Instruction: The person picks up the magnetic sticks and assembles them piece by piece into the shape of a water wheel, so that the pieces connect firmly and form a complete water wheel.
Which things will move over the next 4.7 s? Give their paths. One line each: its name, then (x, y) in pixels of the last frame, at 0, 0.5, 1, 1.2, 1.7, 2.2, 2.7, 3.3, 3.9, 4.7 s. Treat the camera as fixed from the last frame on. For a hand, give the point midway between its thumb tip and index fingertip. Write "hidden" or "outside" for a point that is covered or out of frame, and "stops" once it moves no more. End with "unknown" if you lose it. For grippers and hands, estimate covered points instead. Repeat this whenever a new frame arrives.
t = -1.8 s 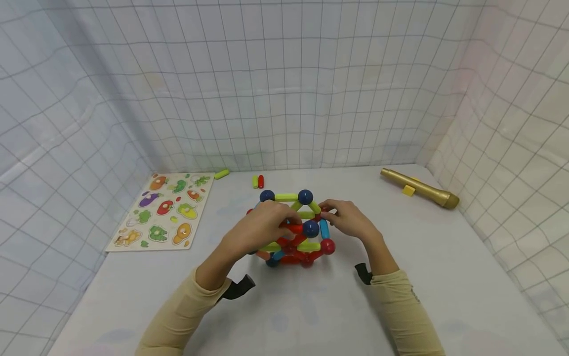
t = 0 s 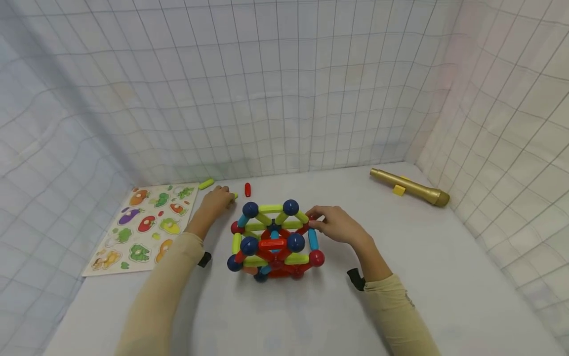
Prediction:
lime green magnetic stick: (234, 197) (222, 211) hidden hidden hidden hidden hidden (304, 252) stops
lime green magnetic stick: (205, 184) (205, 184) (205, 184) (205, 184) (205, 184) (205, 184) (205, 184) (205, 184) (207, 181) (225, 195)
left hand: (224, 205) (212, 210) (299, 235) (310, 256) (305, 255) (300, 253) (295, 255) (237, 196) (198, 189) (213, 192)

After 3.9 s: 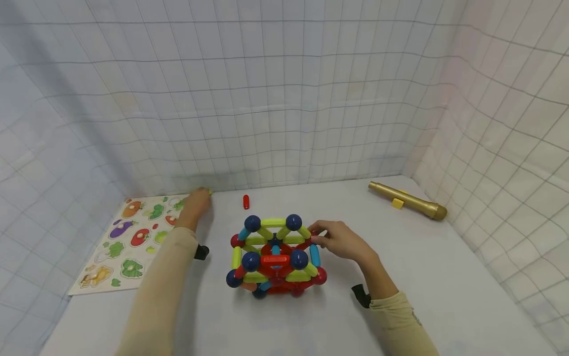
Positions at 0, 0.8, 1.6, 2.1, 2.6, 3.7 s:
lime green magnetic stick: (206, 191) (226, 206) (245, 235) (250, 235) stops
red magnetic stick: (246, 202) (246, 202) (246, 202) (246, 202) (246, 202) (240, 190)
left hand: (197, 199) (215, 203) (232, 232) (238, 231) unknown

